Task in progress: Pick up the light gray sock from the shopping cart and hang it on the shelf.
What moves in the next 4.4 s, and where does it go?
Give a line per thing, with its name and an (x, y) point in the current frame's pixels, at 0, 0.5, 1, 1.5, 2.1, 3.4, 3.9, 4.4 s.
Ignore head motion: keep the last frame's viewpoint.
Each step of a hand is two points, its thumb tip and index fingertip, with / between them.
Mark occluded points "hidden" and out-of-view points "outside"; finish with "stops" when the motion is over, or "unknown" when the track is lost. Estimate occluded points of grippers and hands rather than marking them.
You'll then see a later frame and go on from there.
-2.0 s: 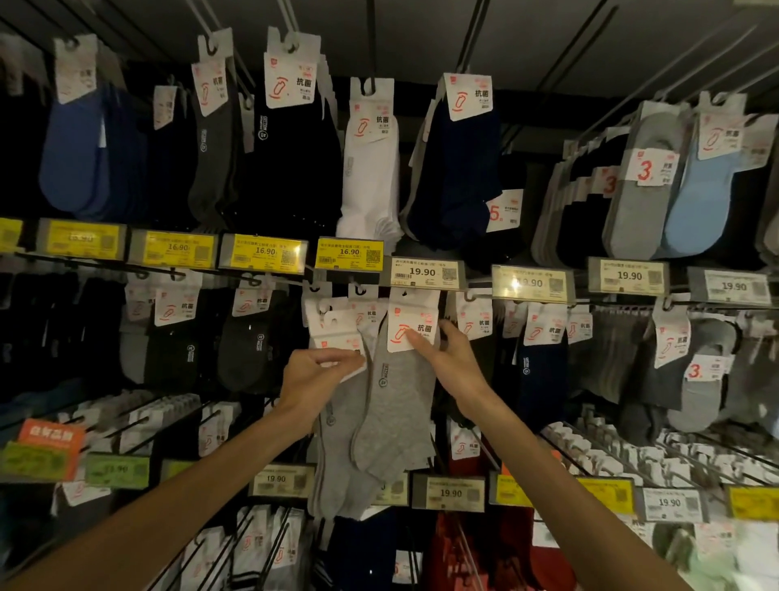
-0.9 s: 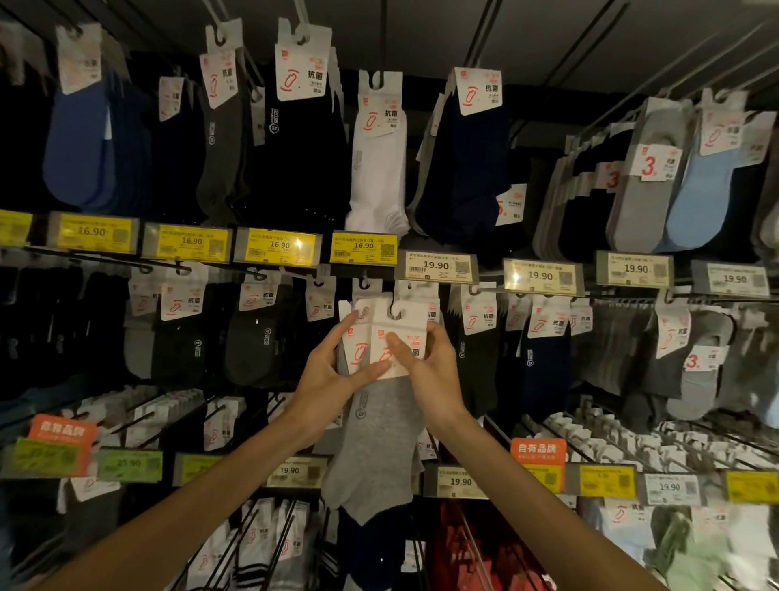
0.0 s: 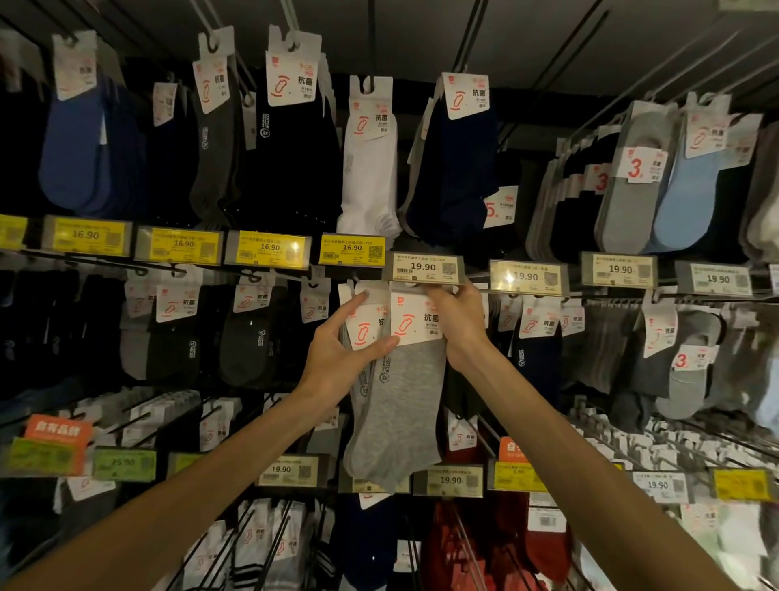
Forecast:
light gray ankle socks with tag: (363, 383) (371, 386) (367, 385) (345, 378) (402, 392) (425, 374) (417, 374) (415, 365)
left hand: (396, 340)/(370, 292) (407, 338)/(381, 292) (381, 335)/(368, 305) (339, 333)/(307, 290) (411, 340)/(395, 298) (423, 318)/(402, 278) stops
right hand: (420, 282)/(425, 269) (426, 278)/(421, 273) (422, 289)/(422, 284) (417, 312)/(413, 313) (422, 316)/(420, 302) (428, 282)/(424, 265) (423, 282)/(431, 262) (422, 282)/(430, 262)

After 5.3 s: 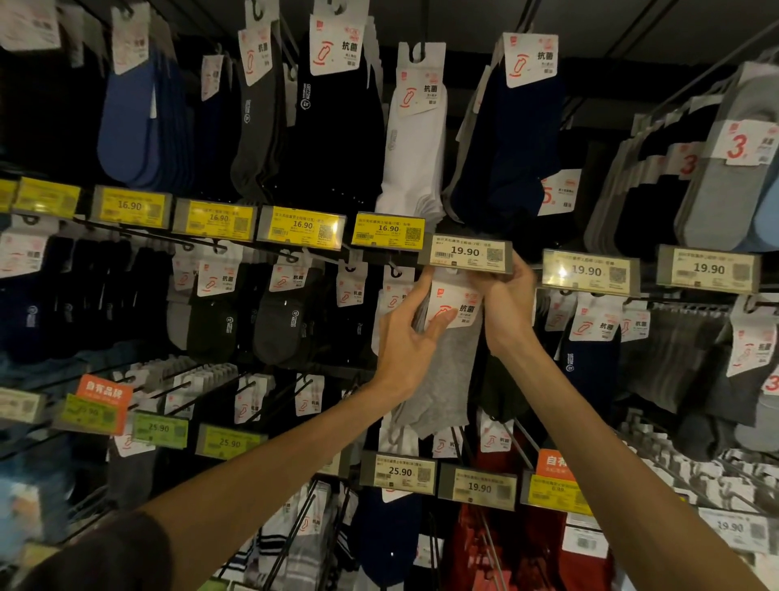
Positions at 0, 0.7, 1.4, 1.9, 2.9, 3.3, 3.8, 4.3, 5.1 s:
light gray ankle socks with tag: (446, 351) (455, 346) (439, 349) (441, 336) (436, 326) stops
left hand: (450, 312)/(429, 264) (449, 302)/(427, 260) (437, 306)/(435, 271) (433, 320)/(440, 286) (421, 366)/(435, 340) (343, 497)/(361, 470) outside outside outside
right hand: (461, 268)/(470, 248) (467, 268)/(462, 249) (450, 312)/(478, 268) (432, 334)/(444, 291) (436, 356)/(433, 352) (359, 508)/(349, 487) outside outside outside

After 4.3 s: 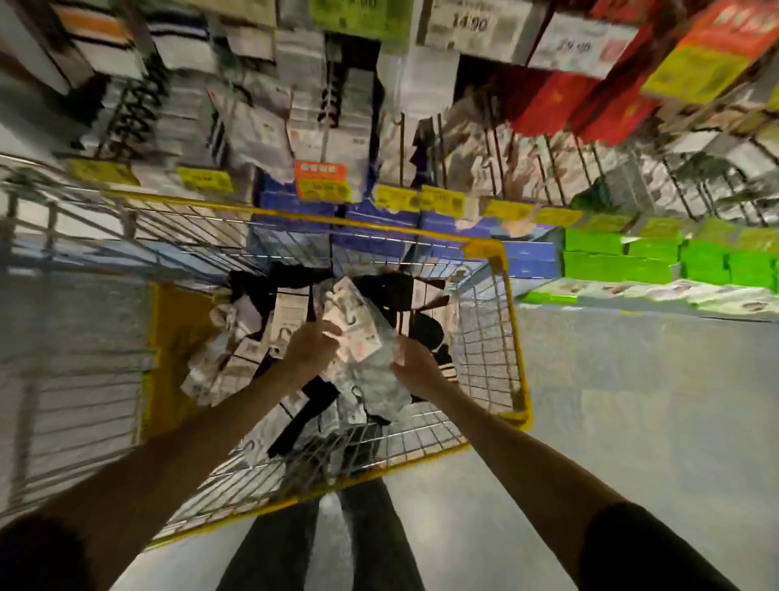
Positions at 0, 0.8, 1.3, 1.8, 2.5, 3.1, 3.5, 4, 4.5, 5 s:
light gray ankle socks with tag: hidden hidden (343, 331) (343, 331) (343, 331) (350, 332) (350, 346) (258, 273) hidden hidden
light gray ankle socks with tag: hidden (323, 362) (301, 384) (295, 386) (304, 391) (305, 388) (297, 380) (223, 273) hidden hidden
left hand: (334, 348)/(342, 343) (351, 371)/(347, 364) (289, 362)/(288, 378) (272, 363)/(285, 374) (304, 368)/(300, 357) (299, 357)/(297, 360) (292, 343)/(291, 339) (217, 137)/(190, 57) unknown
right hand: (390, 367)/(393, 341) (350, 372)/(361, 346) (337, 360)/(353, 335) (334, 361)/(347, 349) (316, 363)/(315, 349) (353, 362)/(352, 336) (357, 332)/(366, 324) (291, 192)/(312, 171) unknown

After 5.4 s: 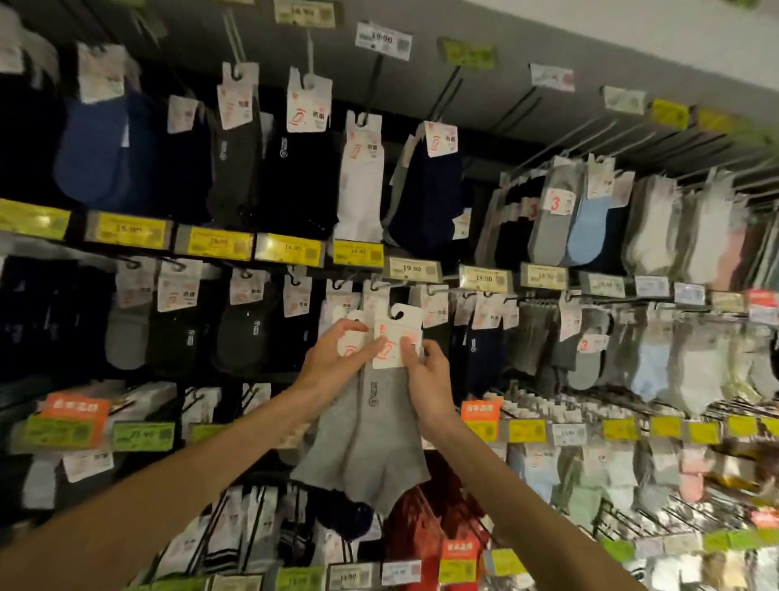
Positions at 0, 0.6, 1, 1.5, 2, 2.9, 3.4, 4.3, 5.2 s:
light gray ankle socks with tag: (388, 408) (405, 362) (405, 358) (403, 361) (407, 360) (398, 355) (374, 333) (393, 305) hidden
light gray ankle socks with tag: (337, 414) (368, 365) (364, 362) (364, 364) (366, 364) (355, 369) (330, 372) (374, 383) (397, 365)
left hand: (388, 337)/(372, 330) (408, 300)/(391, 297) (405, 299)/(395, 296) (402, 304)/(395, 301) (397, 309)/(391, 302) (384, 317)/(374, 313) (343, 323)/(337, 320) (390, 319)/(364, 302) (398, 326)/(385, 314)
right hand: (400, 338)/(399, 341) (419, 298)/(415, 298) (414, 280)/(410, 275) (412, 281)/(410, 270) (408, 282)/(410, 273) (398, 318)/(418, 289) (375, 314)/(378, 288) (377, 343)/(389, 328) (409, 315)/(409, 308)

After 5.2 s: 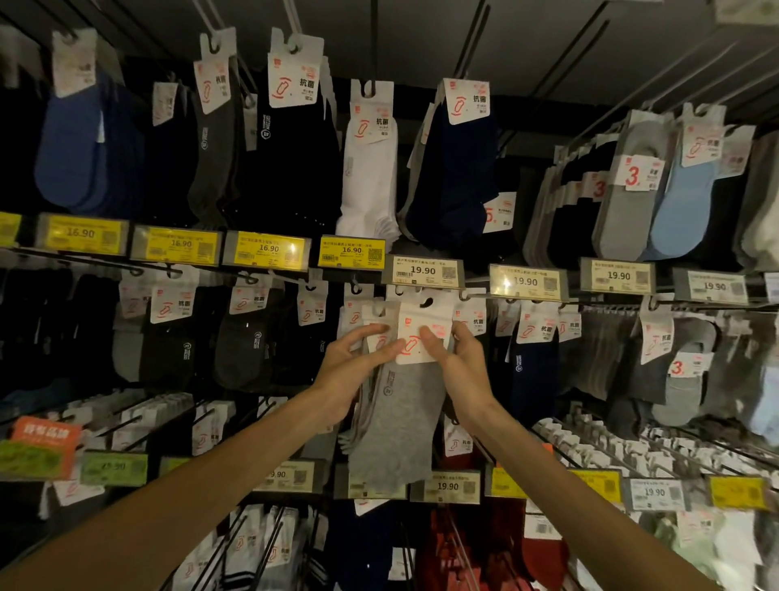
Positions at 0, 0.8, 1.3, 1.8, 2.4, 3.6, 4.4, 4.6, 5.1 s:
light gray ankle socks with tag: (407, 396) (405, 393) (410, 384) (407, 380) (401, 353) hidden hidden hidden hidden
light gray ankle socks with tag: (366, 392) (361, 396) (365, 387) (366, 388) (345, 372) (413, 384) (400, 374) (406, 365) (415, 373)
left hand: (406, 345)/(393, 329) (401, 326)/(393, 329) (398, 326)/(393, 328) (399, 323)/(391, 329) (354, 337)/(354, 327) (421, 343)/(399, 292) (414, 331)/(405, 278) (417, 334)/(404, 283) (421, 337)/(402, 288)
right hand: (422, 331)/(425, 321) (426, 291)/(427, 282) (423, 284)/(425, 270) (414, 299)/(429, 279) (405, 329)/(415, 299) (428, 287)/(426, 272) (429, 281)/(430, 266) (432, 279)/(434, 267) (430, 282)/(435, 270)

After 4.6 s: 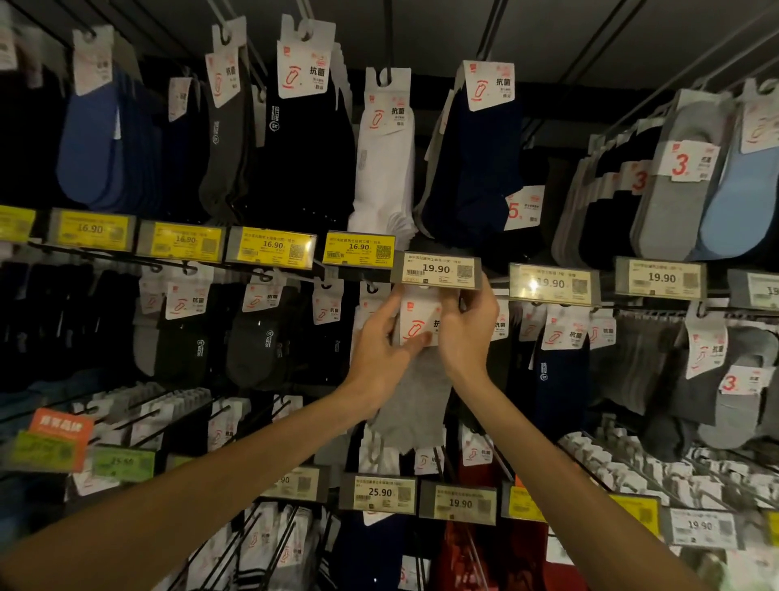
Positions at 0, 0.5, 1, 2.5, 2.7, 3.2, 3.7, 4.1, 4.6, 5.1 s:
light gray ankle socks with tag: (416, 372) (425, 381) (430, 382) (423, 377) (419, 390) (426, 380) (412, 368) (417, 352) stops
left hand: (429, 338)/(416, 283) (433, 342)/(413, 288) (432, 334)/(404, 282) (428, 335)/(409, 280) (428, 334)/(406, 281) (427, 336)/(406, 284) (414, 327)/(406, 290) (413, 346)/(418, 296) (411, 336)/(413, 295) (406, 362)/(411, 318)
right hand: (446, 279)/(448, 266) (444, 282)/(450, 270) (439, 283)/(443, 265) (430, 289)/(431, 268) (432, 285)/(432, 265) (449, 291)/(459, 267) (425, 319)/(432, 296) (411, 347)/(426, 301) (414, 344)/(428, 304) (414, 361)/(420, 321)

